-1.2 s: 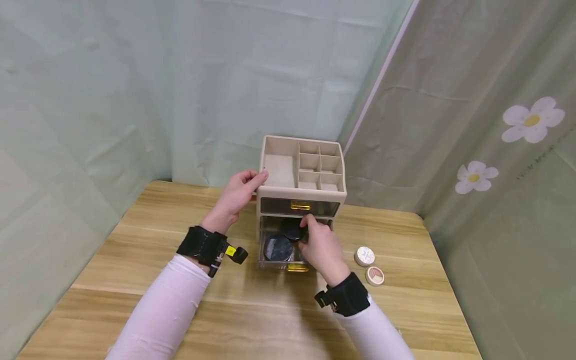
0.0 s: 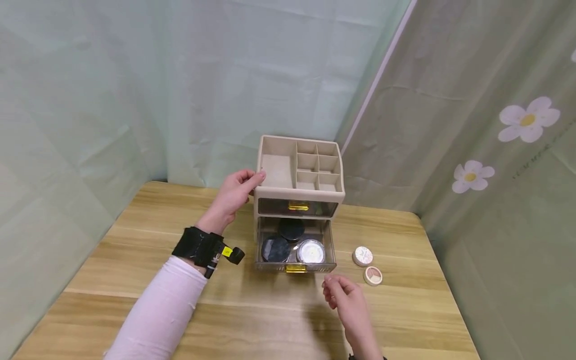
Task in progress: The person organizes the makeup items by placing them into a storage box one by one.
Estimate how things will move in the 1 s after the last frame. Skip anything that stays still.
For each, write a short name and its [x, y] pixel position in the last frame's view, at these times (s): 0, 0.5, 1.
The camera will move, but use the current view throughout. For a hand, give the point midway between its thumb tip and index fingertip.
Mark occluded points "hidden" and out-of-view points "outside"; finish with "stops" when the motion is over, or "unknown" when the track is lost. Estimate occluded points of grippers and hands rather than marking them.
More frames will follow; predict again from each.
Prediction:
right hand: [313, 281] [280, 276] [278, 261]

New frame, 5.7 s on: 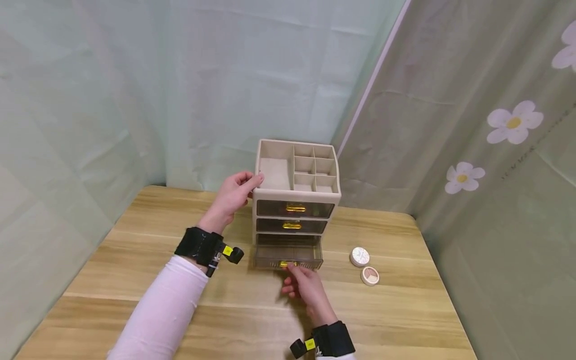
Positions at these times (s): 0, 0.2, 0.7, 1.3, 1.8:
right hand: [277, 268] [276, 271] [279, 278] [278, 282] [278, 283]

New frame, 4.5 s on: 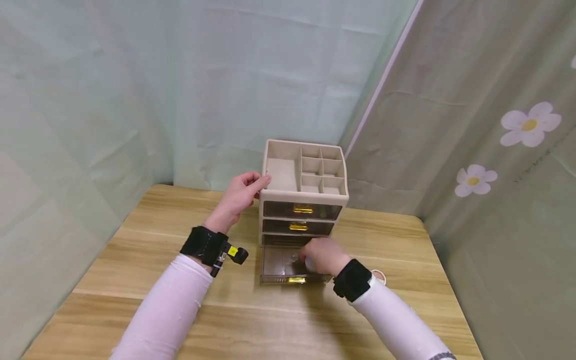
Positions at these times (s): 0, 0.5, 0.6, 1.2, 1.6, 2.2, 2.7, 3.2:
right hand: [300, 264] [301, 266] [300, 266] [302, 260] [307, 253] [310, 253] [330, 248] [352, 254]

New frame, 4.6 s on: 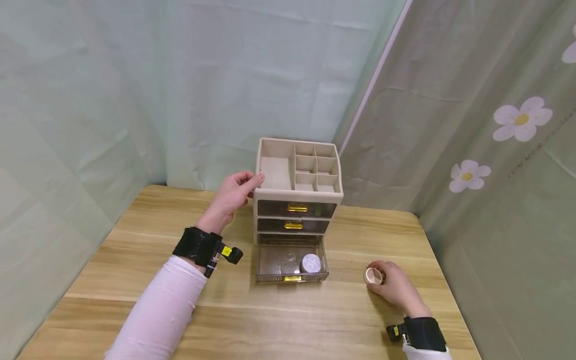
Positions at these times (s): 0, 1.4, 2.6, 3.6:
round pink and beige makeup pot: [373, 276] [298, 256] [291, 265] [290, 269]
right hand: [359, 278] [284, 259] [274, 265] [297, 232]

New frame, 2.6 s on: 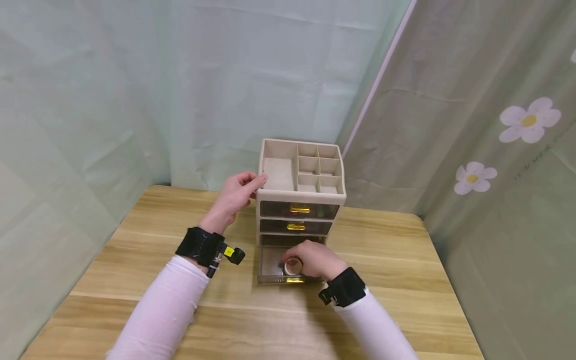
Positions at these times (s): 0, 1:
right hand: [276, 266] [300, 233]

